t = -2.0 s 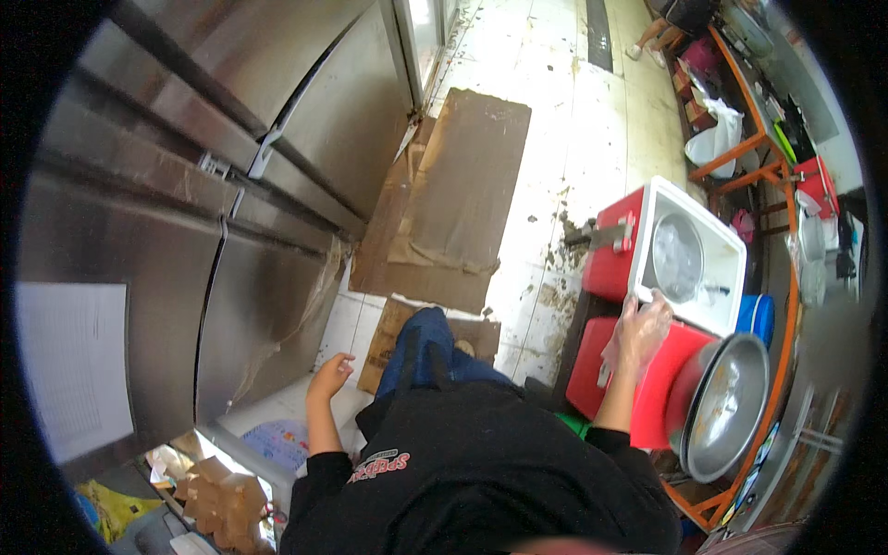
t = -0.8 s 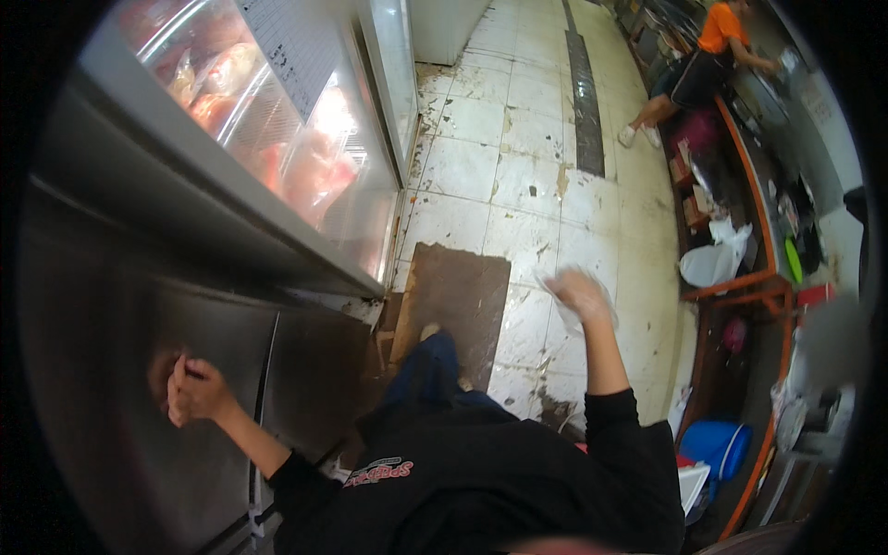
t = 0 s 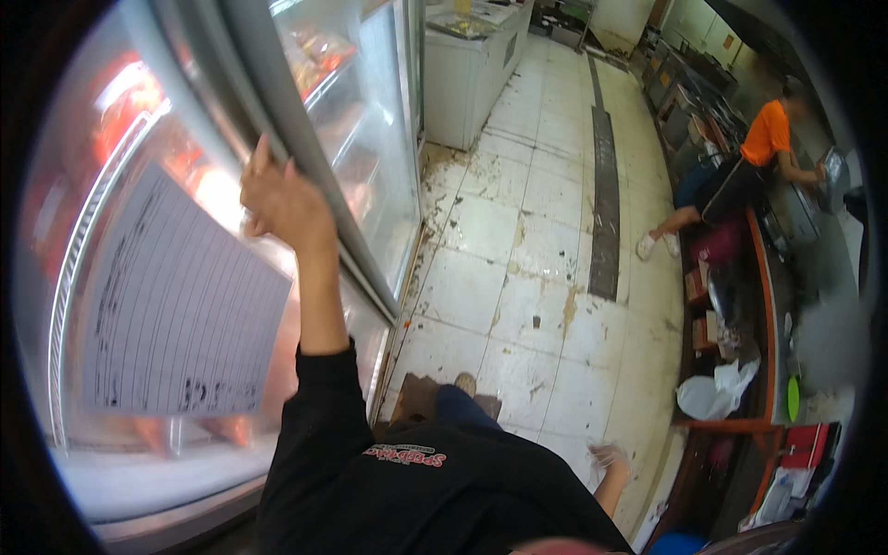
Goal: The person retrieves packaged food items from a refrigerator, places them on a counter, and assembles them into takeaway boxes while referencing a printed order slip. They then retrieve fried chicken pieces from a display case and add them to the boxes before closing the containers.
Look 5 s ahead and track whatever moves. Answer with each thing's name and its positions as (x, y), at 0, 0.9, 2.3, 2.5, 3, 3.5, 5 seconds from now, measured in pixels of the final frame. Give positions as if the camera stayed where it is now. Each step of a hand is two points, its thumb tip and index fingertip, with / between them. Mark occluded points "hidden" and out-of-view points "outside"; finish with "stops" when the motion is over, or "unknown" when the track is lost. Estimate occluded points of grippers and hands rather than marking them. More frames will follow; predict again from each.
glass refrigerator door: (415, 76) (415, 76) (459, 13) (470, 8) outside stops
clear plastic bag of sauce packets: hidden hidden (381, 9) (381, 9) (361, 38) (355, 43) (350, 46)
left hand: (293, 154)/(264, 136) (244, 253)/(226, 252) (399, 118)/(398, 117) (421, 57)/(419, 53) (366, 73)/(353, 72) (375, 84)/(360, 80) (447, 117)/(436, 124)
right hand: (588, 444)/(603, 448) (446, 99)/(467, 107) (514, 46)/(501, 47) (532, 38)/(514, 35) (510, 30)/(503, 27) (342, 70)/(337, 72) (332, 60)/(329, 60)

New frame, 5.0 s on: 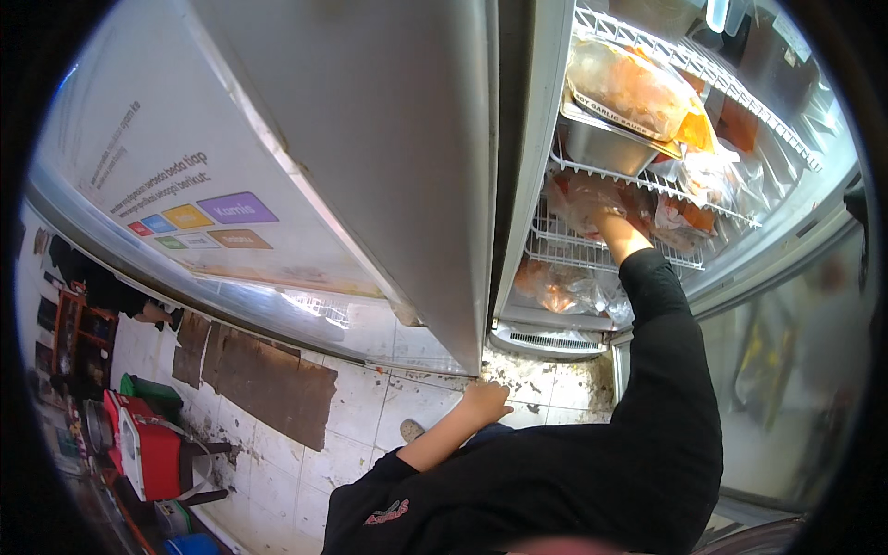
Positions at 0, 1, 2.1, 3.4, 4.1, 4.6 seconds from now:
glass refrigerator door: (777, 388) (777, 388) (776, 365) (749, 425) (633, 377) (413, 415)
clear plastic bag of sauce packets: (586, 203) (598, 224) (599, 216) (601, 231) hidden hidden
handful of orange sauce packets: hidden (674, 300) hidden (723, 542) (683, 340) (456, 354)
small stack of orange sauce packets: hidden hidden hidden (578, 308) (340, 440) (218, 430)
left hand: (513, 411)/(505, 396) (585, 254)/(572, 247) (576, 210)/(576, 175) (572, 300)/(570, 285) (328, 438)/(331, 423) (209, 428)/(213, 417)
right hand: (558, 187)/(575, 181) (665, 300)/(681, 289) unknown

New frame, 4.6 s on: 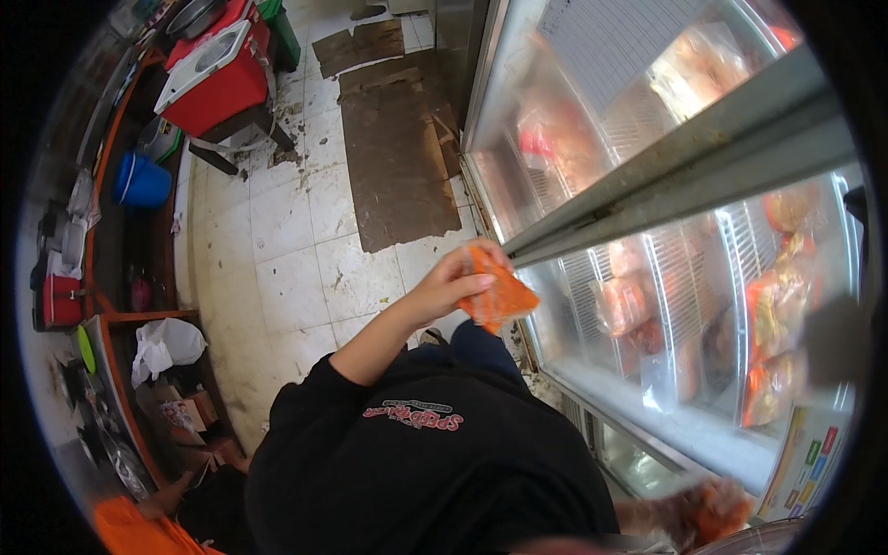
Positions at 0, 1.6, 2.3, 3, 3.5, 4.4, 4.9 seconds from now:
handful of orange sauce packets: (719, 511) outside outside outside outside outside outside
small stack of orange sauce packets: (499, 294) outside hidden hidden hidden hidden hidden
left hand: (491, 279)/(500, 263) outside outside outside outside outside outside
right hand: (732, 479)/(741, 480) outside outside outside outside unknown

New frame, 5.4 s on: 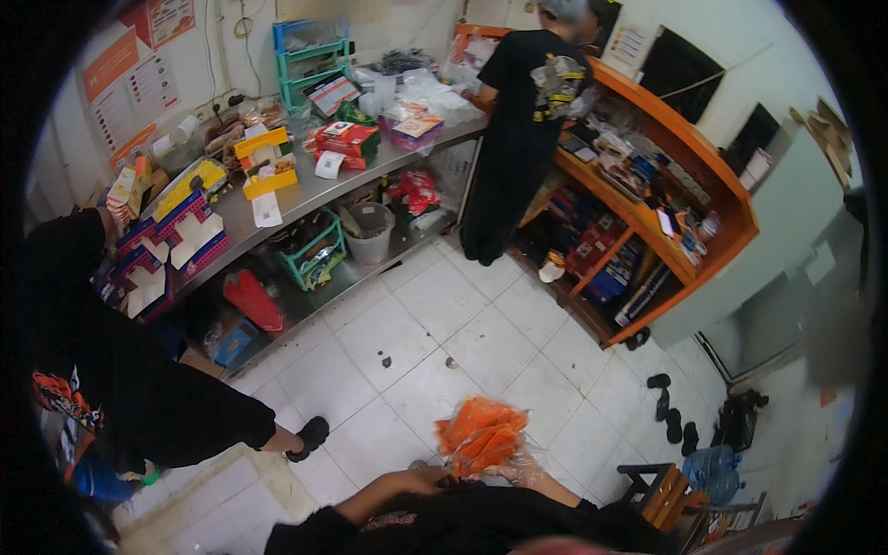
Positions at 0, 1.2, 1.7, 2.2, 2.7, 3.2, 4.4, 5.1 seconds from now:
handful of orange sauce packets: (481, 434) (272, 81) (310, 105) (296, 108) stops
single orange sauce packet: hidden hidden hidden (296, 109) (274, 90) hidden hidden hidden
left hand: (443, 496)/(450, 480) (293, 355)/(293, 358) (326, 376)/(329, 382) (297, 361)/(297, 367) (288, 351)/(288, 357) (251, 206)/(252, 205) (265, 230)/(269, 222) (265, 234)/(270, 225)
right hand: (526, 430)/(472, 422) (286, 88)/(282, 91) (310, 103)/(305, 105) (295, 109)/(295, 113) (279, 86)/(282, 86) (289, 149)/(290, 152) (401, 109)/(405, 113) (270, 197)/(272, 198)

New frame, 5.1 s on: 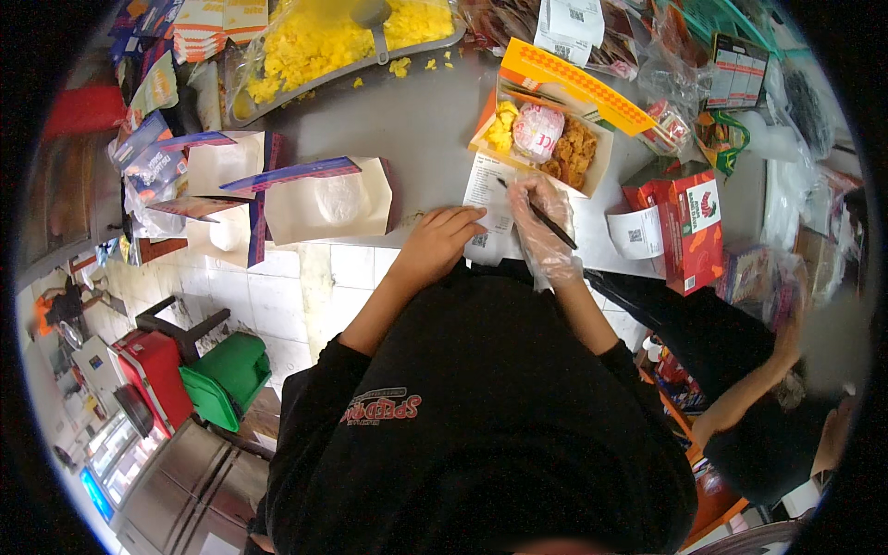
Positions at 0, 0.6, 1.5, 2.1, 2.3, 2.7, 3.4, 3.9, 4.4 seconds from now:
yellow and white takeaway box: (547, 129) (547, 129) (547, 129) (547, 129) (547, 129) (558, 106) (541, 141) stops
black pen: (541, 216) (539, 214) (520, 243) (647, 135) stops
left hand: (459, 241)/(478, 232) (460, 247)/(484, 232) (457, 252)/(477, 241) (466, 154)/(468, 136) (497, 100)/(482, 64) (543, 85)/(539, 28) (481, 196)/(503, 178) (496, 199)/(517, 189) (496, 196)/(515, 175)
right hand: (512, 191)/(514, 192) (515, 183)/(512, 188) (498, 210)/(499, 215) (647, 168)/(654, 134) (639, 155)/(658, 119) (589, 99)/(628, 101) (577, 198)/(594, 156) (530, 175)/(526, 112) (531, 176)/(529, 111)

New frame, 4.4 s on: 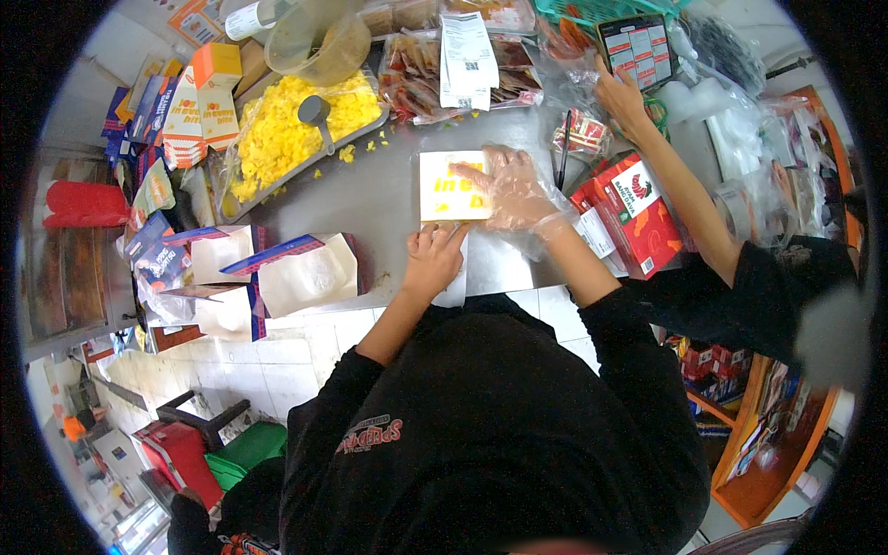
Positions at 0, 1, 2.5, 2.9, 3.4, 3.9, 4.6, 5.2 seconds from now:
yellow and white takeaway box: (472, 186) (481, 189) (502, 169) (497, 164) (508, 164) (508, 164) hidden hidden
printed order slip: (452, 272) (488, 170) (489, 165) (489, 165) (489, 165) (489, 165) hidden hidden
printed order slip: (468, 55) (468, 55) (455, 61) (426, 42) (351, 117) (162, 405) (124, 525) (112, 500)
left hand: (453, 246)/(463, 223) (470, 192)/(466, 163) (443, 68)/(426, 69) (411, 63)/(405, 63) (349, 152)/(348, 152) (199, 421)/(193, 414) (149, 522)/(139, 522) (122, 506)/(116, 505)
right hand: (474, 219)/(456, 164) (552, 231)/(558, 204) (541, 211)/(539, 193) (520, 193)/(515, 180) (435, 202)/(432, 184) (260, 369)/(258, 349) (129, 385)/(130, 379) (69, 369)/(61, 359)

